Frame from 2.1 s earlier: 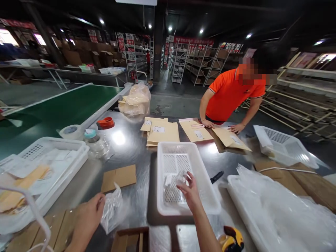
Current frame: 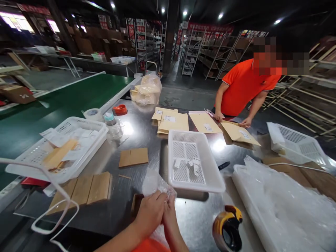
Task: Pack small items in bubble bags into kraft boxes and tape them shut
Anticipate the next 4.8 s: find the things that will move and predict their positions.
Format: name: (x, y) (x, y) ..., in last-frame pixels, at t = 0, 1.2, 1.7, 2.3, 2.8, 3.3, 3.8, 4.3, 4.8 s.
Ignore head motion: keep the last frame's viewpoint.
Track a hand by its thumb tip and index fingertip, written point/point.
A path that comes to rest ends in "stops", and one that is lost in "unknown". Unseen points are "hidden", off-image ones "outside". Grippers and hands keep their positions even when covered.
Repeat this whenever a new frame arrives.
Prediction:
clear bubble bag: (156, 186) hidden (167, 195) (141, 219) (148, 213) (148, 215) (142, 218) stops
kraft box with flaps: (138, 204) (138, 204) (149, 218) stops
left hand: (161, 201)/(169, 200) (139, 191)/(135, 181) (135, 211)/(139, 204) (137, 215)/(139, 205) (135, 213)/(139, 205) stops

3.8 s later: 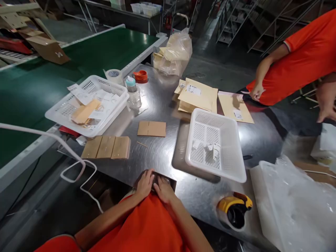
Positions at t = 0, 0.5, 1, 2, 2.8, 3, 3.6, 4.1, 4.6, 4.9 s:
left hand: (152, 175)/(154, 171) (151, 175)/(154, 171) (151, 175)/(154, 170) (153, 176)/(155, 171) (155, 186)/(158, 180) (157, 194)/(162, 179) (155, 186)/(161, 174) (146, 186)/(156, 183) stops
right hand: (156, 183)/(156, 176) (161, 185)/(160, 180) (158, 185)/(155, 180) (172, 190)/(174, 179) (167, 189)/(167, 185) (168, 186)/(168, 188) (167, 184)/(170, 178) (164, 185)/(167, 178) (163, 184)/(166, 178) (191, 191)/(194, 186)

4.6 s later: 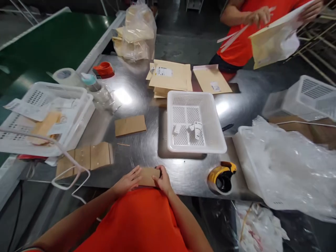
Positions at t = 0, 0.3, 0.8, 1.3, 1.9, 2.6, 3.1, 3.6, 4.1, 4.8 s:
kraft box with flaps: (149, 177) (149, 177) (153, 176) (148, 177) (142, 177) (142, 180) (145, 176) (146, 176) (145, 177) (144, 180)
yellow tape dispenser: (222, 178) (222, 178) (187, 179) (146, 179) (151, 179) (150, 178) (157, 178) (153, 177) stops
right hand: (154, 176)/(156, 169) (180, 174)/(183, 168) unknown

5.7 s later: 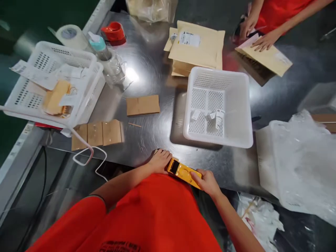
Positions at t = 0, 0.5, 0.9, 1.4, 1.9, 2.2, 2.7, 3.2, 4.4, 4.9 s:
kraft box with flaps: (166, 168) (168, 166) (160, 162) (161, 162) (144, 158) (137, 153) (143, 155) (145, 158) (145, 156) (149, 162)
yellow tape dispenser: (184, 173) (194, 179) (191, 176) (211, 184) (168, 162) (148, 158) (155, 161) (165, 167) (191, 173) (174, 164)
left hand: (170, 174)/(172, 156) (170, 175)/(170, 156) (170, 172)/(172, 158) (170, 173)/(175, 160) (147, 172)/(149, 147) (135, 164)/(133, 142) (145, 164)/(146, 147) (143, 161)/(147, 148) (153, 165)/(152, 152) (148, 168)/(151, 151)
right hand: (191, 172)/(198, 182) (201, 178)/(209, 188) (197, 174)/(202, 183) (215, 182)/(221, 191) (174, 160)/(183, 168) (154, 155)/(162, 162) (160, 158)/(167, 165) (171, 162)/(180, 172) (195, 170)/(200, 179) (179, 161)/(184, 168)

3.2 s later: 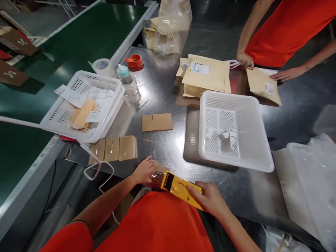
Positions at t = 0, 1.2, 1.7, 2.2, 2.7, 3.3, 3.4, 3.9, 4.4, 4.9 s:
kraft box with flaps: (157, 176) (158, 174) (162, 181) (148, 178) (170, 174) (170, 174) (172, 174) (165, 171) (164, 172) (162, 173)
yellow tape dispenser: (182, 189) (234, 193) (203, 181) (136, 165) (193, 185) (212, 188) (225, 194) (242, 200) (228, 208) (185, 193)
left hand: (155, 180)/(159, 165) (166, 185)/(164, 170) (162, 188)/(164, 169) (146, 186)/(149, 164) (163, 183)/(167, 164) (174, 183)/(176, 165) (173, 184)/(176, 165) (175, 176)/(179, 166) (164, 184)/(168, 163) (163, 178)/(167, 163)
right hand: (188, 183)/(198, 195) (212, 193)/(219, 204) (194, 183)/(200, 190) (167, 172)/(174, 178) (196, 181)/(202, 190) (197, 181)/(202, 191) (205, 185)/(210, 195) (208, 185)/(211, 191) (198, 181)/(206, 191) (189, 175)/(199, 182)

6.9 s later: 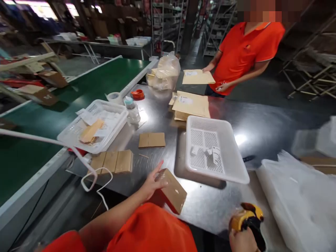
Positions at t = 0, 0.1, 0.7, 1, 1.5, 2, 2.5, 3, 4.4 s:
kraft box with flaps: (171, 190) (172, 192) (144, 164) (137, 158) (151, 166) (160, 163) (156, 161) (154, 157) (153, 157)
yellow tape dispenser: (248, 221) (250, 214) (250, 214) (250, 214) (250, 214) (250, 214) (250, 214) hidden hidden
taped kraft box: (97, 162) (97, 162) (98, 162) (101, 163) (112, 166) (123, 158) (121, 154) (121, 149) (118, 150)
taped kraft box: (110, 162) (110, 162) (110, 162) (114, 162) (124, 169) (134, 161) (132, 157) (132, 153) (130, 153)
taped kraft box: (124, 161) (124, 161) (124, 161) (126, 161) (138, 169) (147, 163) (145, 159) (143, 155) (141, 154)
flat unfolded kraft box: (152, 140) (152, 140) (152, 140) (152, 140) (152, 140) (152, 140) (152, 140) (152, 140) (155, 133)
left hand: (168, 184)/(164, 163) (170, 184)/(166, 164) (105, 163)/(98, 160) (111, 167)/(103, 157) (122, 183)/(121, 163) (130, 173)/(131, 156) (132, 168)/(129, 152) (131, 164)/(128, 148) (152, 169)/(157, 154)

